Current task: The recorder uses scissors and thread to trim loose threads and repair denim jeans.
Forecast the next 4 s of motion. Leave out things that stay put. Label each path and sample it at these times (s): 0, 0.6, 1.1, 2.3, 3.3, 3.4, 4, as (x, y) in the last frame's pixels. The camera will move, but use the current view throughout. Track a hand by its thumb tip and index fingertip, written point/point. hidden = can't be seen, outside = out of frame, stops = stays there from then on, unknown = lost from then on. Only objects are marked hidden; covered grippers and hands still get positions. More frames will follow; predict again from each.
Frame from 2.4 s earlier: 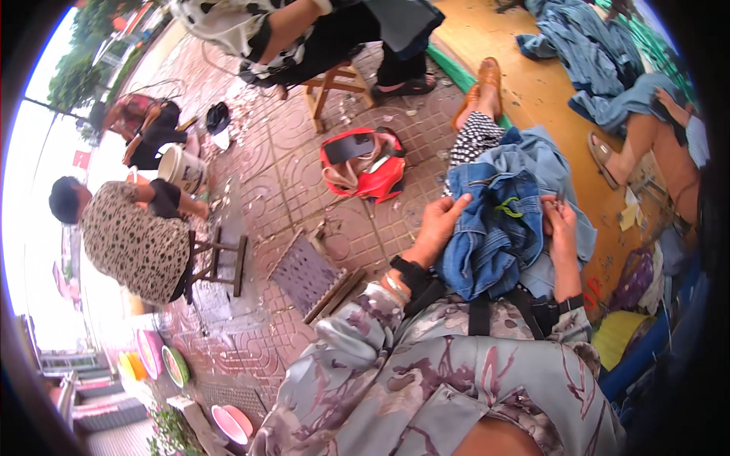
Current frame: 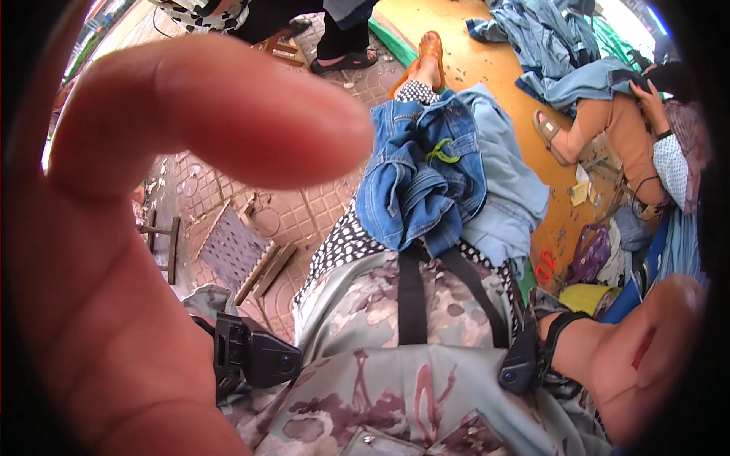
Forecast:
dark blue denim jeans: (422, 171) (422, 171) (422, 171) (426, 160) (434, 184) (434, 184) (418, 188)
small red thread snips: (642, 348) (674, 339) hidden (522, 143) (511, 145) (517, 137) (458, 138)

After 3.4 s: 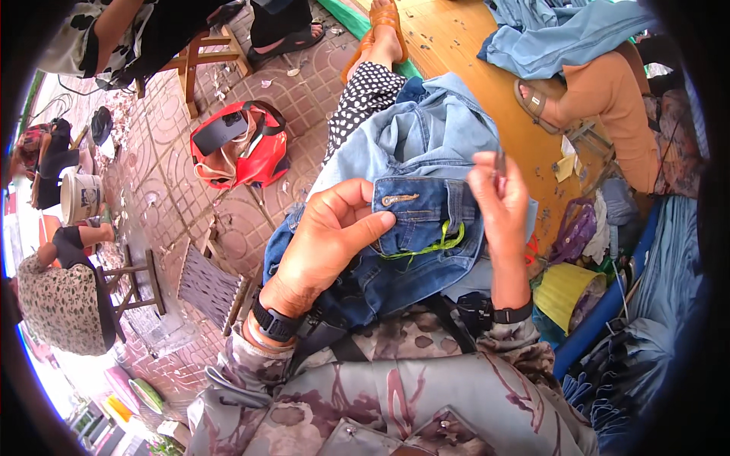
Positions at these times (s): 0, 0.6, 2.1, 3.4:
dark blue denim jeans: (394, 251) (374, 267) (373, 266) (349, 262)
small red thread snips: (500, 173) (419, 215) (435, 210) hidden
left hand: (391, 220)/(397, 205) (396, 224)/(403, 213) (404, 251)/(411, 231) (302, 264)/(310, 218)
right hand: (474, 174)/(474, 166) (423, 226)/(424, 196) (425, 231)/(431, 197) (414, 291)/(406, 271)

